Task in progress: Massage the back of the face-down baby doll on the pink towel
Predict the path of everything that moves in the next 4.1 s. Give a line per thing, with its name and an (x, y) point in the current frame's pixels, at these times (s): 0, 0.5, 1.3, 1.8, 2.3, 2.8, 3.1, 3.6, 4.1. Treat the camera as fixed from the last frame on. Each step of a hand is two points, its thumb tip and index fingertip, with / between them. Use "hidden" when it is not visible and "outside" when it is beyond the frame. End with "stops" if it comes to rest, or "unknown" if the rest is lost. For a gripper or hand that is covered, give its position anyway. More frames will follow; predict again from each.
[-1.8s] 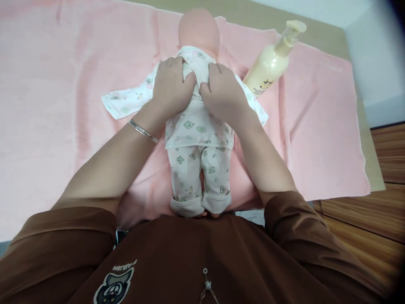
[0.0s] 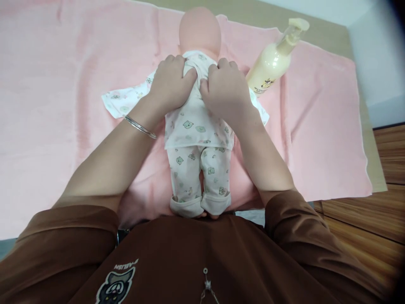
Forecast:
baby doll in white patterned pajamas: (199, 117) (199, 117) (200, 116) (200, 116) (200, 116) (200, 116) (200, 116) (200, 117) (209, 122)
left hand: (187, 72)/(190, 76) (189, 80)/(198, 84) (186, 73)/(190, 74) (192, 72)/(190, 66) (190, 71)/(190, 64) (185, 73)/(187, 64) (184, 74)/(187, 65) (188, 70)/(191, 62) (242, 56)/(271, 9)
right hand: (205, 78)/(207, 82) (206, 72)/(209, 75) (203, 78)/(203, 79) (205, 69)/(210, 72) (215, 80)/(206, 77) (210, 74)/(209, 44) (209, 77)/(202, 51) (202, 76)/(201, 51) (257, 34)/(230, 49)

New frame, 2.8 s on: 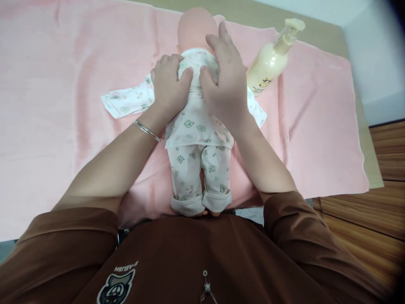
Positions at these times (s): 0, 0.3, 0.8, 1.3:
baby doll in white patterned pajamas: (199, 116) (200, 115) (199, 116) (209, 121)
left hand: (184, 73)/(186, 64) (183, 74)/(186, 65) (187, 70)/(190, 62) (241, 56)/(269, 9)
right hand: (209, 74)/(208, 44) (208, 76)/(201, 51) (201, 76)/(200, 51) (255, 34)/(229, 49)

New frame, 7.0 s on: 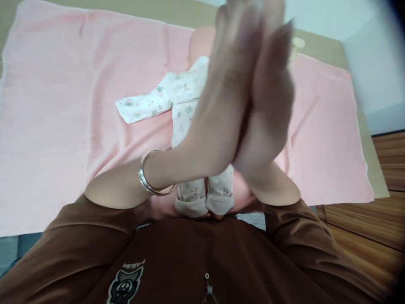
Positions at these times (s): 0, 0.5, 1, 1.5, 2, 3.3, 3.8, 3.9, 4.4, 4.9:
baby doll in white patterned pajamas: (193, 121) (193, 121) (193, 121) (203, 122) stops

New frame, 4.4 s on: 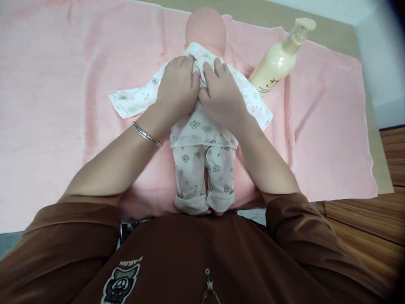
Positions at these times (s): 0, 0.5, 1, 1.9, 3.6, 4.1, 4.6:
left hand: (193, 74)/(201, 73) (194, 70)/(202, 79) (197, 75)/(199, 60) (199, 88)/(207, 79) (189, 70)/(198, 73) (192, 78)/(202, 81) (197, 72)/(198, 60)
right hand: (209, 86)/(204, 66) (202, 90)/(202, 68) (212, 71)/(216, 68) (215, 69)/(214, 68) (202, 88)/(200, 64) (209, 81)/(216, 58) (212, 73)/(212, 67)

